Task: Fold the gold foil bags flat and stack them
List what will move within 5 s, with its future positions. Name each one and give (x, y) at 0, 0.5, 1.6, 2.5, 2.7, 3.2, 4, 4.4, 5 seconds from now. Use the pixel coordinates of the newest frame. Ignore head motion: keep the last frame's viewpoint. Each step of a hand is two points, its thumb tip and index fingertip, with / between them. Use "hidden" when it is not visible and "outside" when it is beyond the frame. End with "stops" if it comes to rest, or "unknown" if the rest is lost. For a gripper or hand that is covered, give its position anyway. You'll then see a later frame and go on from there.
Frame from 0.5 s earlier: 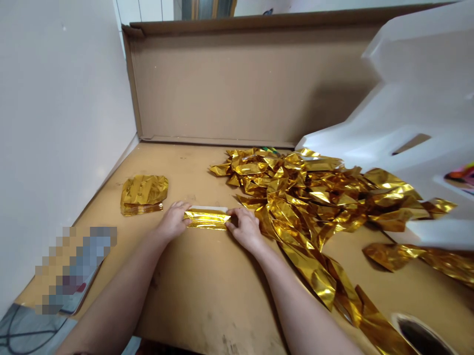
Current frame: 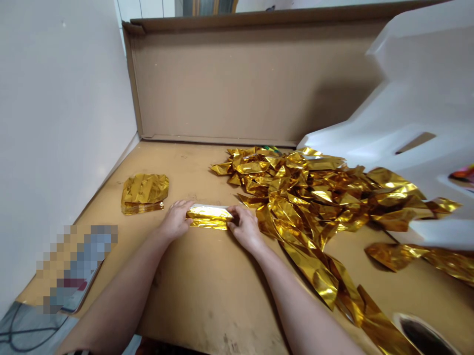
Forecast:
left hand: (188, 219)/(197, 204) (186, 223)/(196, 224) (213, 246)/(220, 231) (191, 221)/(188, 226) (189, 219)/(188, 223) (188, 218)/(192, 199) (186, 218)/(197, 214) (186, 218)/(192, 197) (185, 217)/(195, 220)
right hand: (230, 222)/(224, 213) (235, 227)/(220, 224) (223, 238)/(209, 226) (225, 223)/(224, 229) (226, 220)/(224, 224) (228, 221)/(224, 199) (229, 219)/(219, 215) (231, 223)/(220, 208) (230, 221)/(217, 213)

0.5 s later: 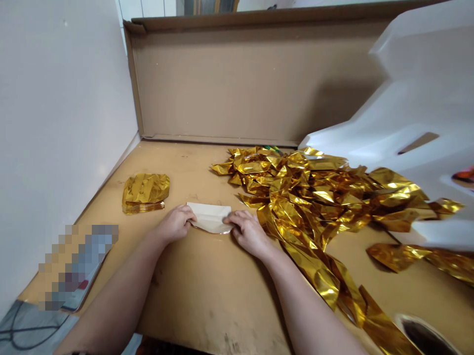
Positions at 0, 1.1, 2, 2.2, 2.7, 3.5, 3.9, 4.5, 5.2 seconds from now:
left hand: (186, 223)/(196, 224) (214, 245)/(221, 231) (192, 220)/(189, 226) (190, 219)/(189, 223) (189, 218)/(193, 199) (187, 217)/(197, 214) (187, 218)/(193, 197) (186, 217)/(195, 220) (217, 240)/(218, 222)
right hand: (236, 227)/(221, 224) (224, 238)/(210, 226) (226, 223)/(224, 229) (227, 220)/(224, 224) (229, 221)/(225, 199) (230, 219)/(220, 214) (232, 223)/(221, 208) (231, 221)/(218, 213) (231, 227)/(215, 221)

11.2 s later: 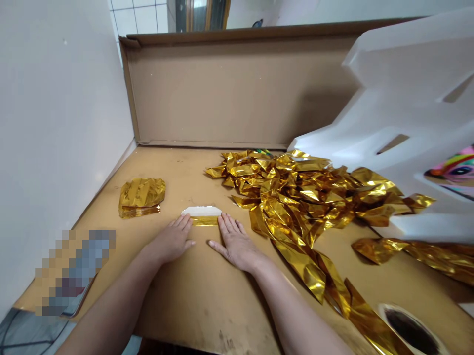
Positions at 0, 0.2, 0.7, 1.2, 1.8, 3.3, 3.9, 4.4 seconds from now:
left hand: (193, 240)/(193, 221) (185, 234)/(190, 221) (183, 226)/(189, 226) (184, 224)/(188, 228) (203, 232)/(202, 217) (188, 224)/(189, 230) (184, 225)/(190, 227) (185, 221)/(190, 221)

